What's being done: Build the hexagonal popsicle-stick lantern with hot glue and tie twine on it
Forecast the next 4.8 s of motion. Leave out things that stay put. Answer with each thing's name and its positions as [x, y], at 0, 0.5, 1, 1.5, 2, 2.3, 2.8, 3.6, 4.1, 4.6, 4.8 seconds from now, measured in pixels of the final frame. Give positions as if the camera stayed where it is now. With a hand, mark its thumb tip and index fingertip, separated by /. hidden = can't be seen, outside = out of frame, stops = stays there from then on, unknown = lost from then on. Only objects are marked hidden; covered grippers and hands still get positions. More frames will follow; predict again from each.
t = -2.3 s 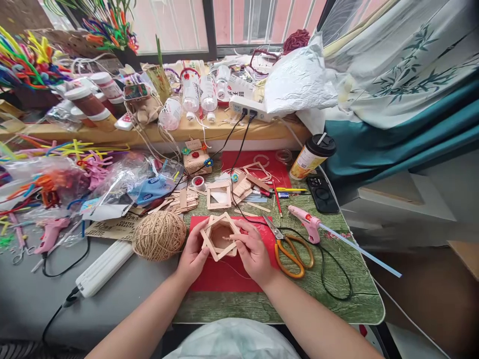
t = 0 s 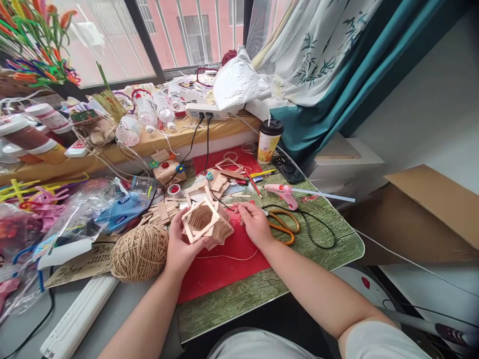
hexagonal popsicle-stick lantern: [207, 223] [208, 225] [206, 220] [209, 225] [216, 228] [217, 228] [219, 226] [217, 226] [217, 225] [213, 223] [212, 220]
left hand: [209, 236]/[188, 209] [187, 228]/[187, 210] [210, 236]/[189, 212] [211, 242]/[197, 216] [228, 241]/[228, 210] [226, 238]/[228, 209] [226, 237]/[232, 212] [220, 240]/[228, 213] [219, 239]/[227, 212] [214, 235]/[218, 207] [212, 234]/[214, 205]
right hand: [239, 206]/[232, 206] [235, 208]/[228, 208] [235, 211]/[229, 209] [233, 216]/[231, 225] [226, 216]/[228, 227] [232, 217]/[237, 230] [231, 222]/[232, 232] [231, 225]/[237, 236] [231, 227]/[236, 234] [229, 223]/[234, 231] [230, 218]/[232, 229]

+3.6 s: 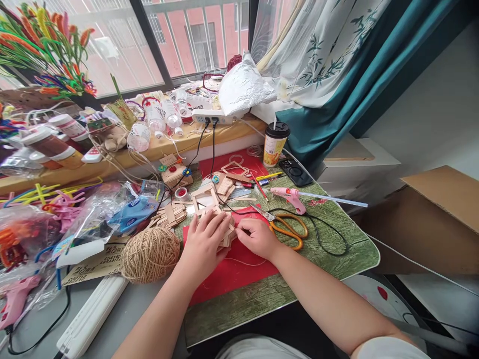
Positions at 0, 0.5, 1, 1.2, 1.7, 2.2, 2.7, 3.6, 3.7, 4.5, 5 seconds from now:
hexagonal popsicle-stick lantern: [223, 229] [222, 229] [219, 227] [217, 224] [216, 224] [216, 224] [213, 222] [215, 222] [213, 224] [216, 230] [213, 225]
cut length of twine: [249, 264] [250, 265] [247, 264] [247, 264] [246, 264] [247, 265] [245, 265] [240, 261] [240, 262] [247, 245] [239, 261]
left hand: [225, 244]/[234, 217] [225, 243]/[233, 216] [220, 239]/[224, 211] [218, 238]/[220, 209] [218, 238]/[217, 209] [217, 237]/[215, 208] [215, 235]/[209, 205] [216, 235]/[200, 208] [209, 233]/[199, 211] [210, 235]/[206, 219] [217, 237]/[199, 213]
right hand: [237, 229]/[243, 240] [237, 231]/[242, 238] [235, 227]/[240, 235] [235, 222]/[238, 233] [233, 225]/[234, 233] [232, 226]/[239, 233] [233, 222]/[237, 231] [240, 224]/[240, 234] [239, 223]/[240, 233] [238, 230]/[247, 233] [231, 227]/[234, 234]

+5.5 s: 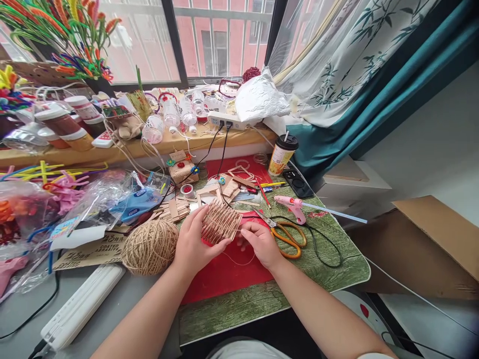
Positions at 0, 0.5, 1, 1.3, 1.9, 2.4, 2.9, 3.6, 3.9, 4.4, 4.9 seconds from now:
hexagonal popsicle-stick lantern: [221, 222] [220, 220] [220, 219] [221, 220] [228, 223] [225, 221] [221, 218] [214, 225] [210, 228] [213, 227] [219, 227]
cut length of twine: [242, 264] [241, 265] [240, 267] [239, 267] [239, 269] [240, 269] [243, 262] [247, 263] [244, 260] [241, 252] [240, 232]
left hand: [227, 237]/[210, 206] [224, 237]/[208, 203] [222, 234]/[206, 202] [223, 236]/[209, 203] [227, 245]/[229, 217] [225, 242]/[231, 218] [224, 241]/[242, 229] [218, 243]/[225, 238] [210, 234]/[215, 228] [213, 226]/[209, 212] [205, 214]/[209, 211]
right hand: [240, 230]/[241, 237] [239, 239]/[242, 247] [233, 236]/[233, 244] [229, 240]/[226, 245] [232, 245]/[219, 239] [229, 242]/[223, 243] [247, 245]/[250, 252] [276, 244]/[271, 251] [283, 240]/[276, 246] [277, 216]/[271, 219] [247, 213]/[240, 215]

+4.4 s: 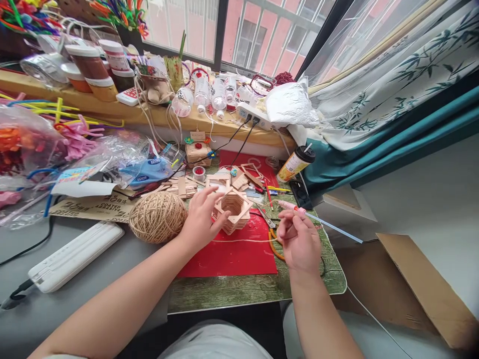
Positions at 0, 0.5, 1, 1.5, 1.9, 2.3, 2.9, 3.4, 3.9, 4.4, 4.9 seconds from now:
cut length of twine: [249, 240] [252, 222] [218, 235] [221, 235] [226, 235] [231, 239] [231, 246] [231, 247] [231, 251] [229, 256] [227, 259]
left hand: [226, 211]/[225, 197] [218, 198]/[220, 197] [195, 192]/[216, 198] [215, 201]/[206, 190] [225, 207]/[220, 192] [221, 204]/[218, 194] [222, 206]/[219, 204] [234, 221]/[224, 195] [233, 228]/[222, 200] [233, 229]/[222, 200] [232, 225]/[220, 200]
right hand: [292, 216]/[285, 218] [268, 206]/[259, 206] [237, 199]/[232, 205] [237, 208]/[233, 213] [239, 213]/[235, 207] [249, 227]/[248, 222] [241, 229]/[241, 231] [240, 231]/[239, 232] [238, 232]/[239, 234] [238, 233]/[239, 236] [238, 234]/[242, 239]

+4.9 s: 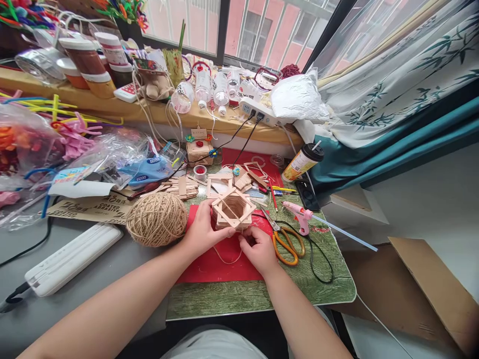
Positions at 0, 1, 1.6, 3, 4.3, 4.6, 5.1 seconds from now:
cut length of twine: [228, 263] [223, 263] [223, 262] [228, 270] [230, 245] stops
left hand: [233, 228]/[221, 201] [216, 208]/[217, 195] [220, 212]/[221, 196] [218, 213]/[219, 209] [213, 211]/[217, 214] [213, 211]/[214, 212] [213, 213]/[213, 214]
right hand: [240, 237]/[244, 243] [232, 259]/[234, 264] [228, 259]/[234, 267] [246, 240]/[246, 239] [246, 240]/[244, 240] [246, 239]/[244, 239] [245, 236]/[245, 238]

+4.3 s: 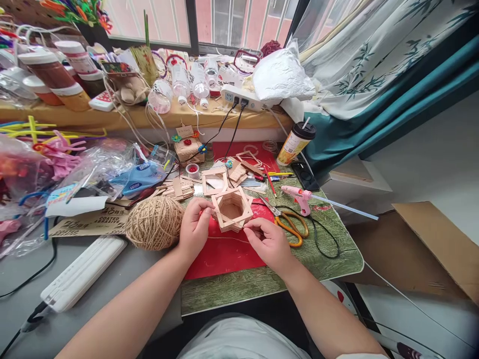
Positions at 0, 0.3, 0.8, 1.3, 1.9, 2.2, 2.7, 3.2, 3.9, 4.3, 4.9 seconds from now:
left hand: [208, 207]/[213, 209] [209, 207]/[211, 208] [210, 209]/[210, 211] [211, 205]/[212, 204] [209, 205]/[214, 205] [231, 224]/[219, 203] [229, 219]/[216, 197] [229, 220]/[217, 196] [228, 216]/[215, 199] [228, 217]/[215, 199] [226, 213]/[214, 197]

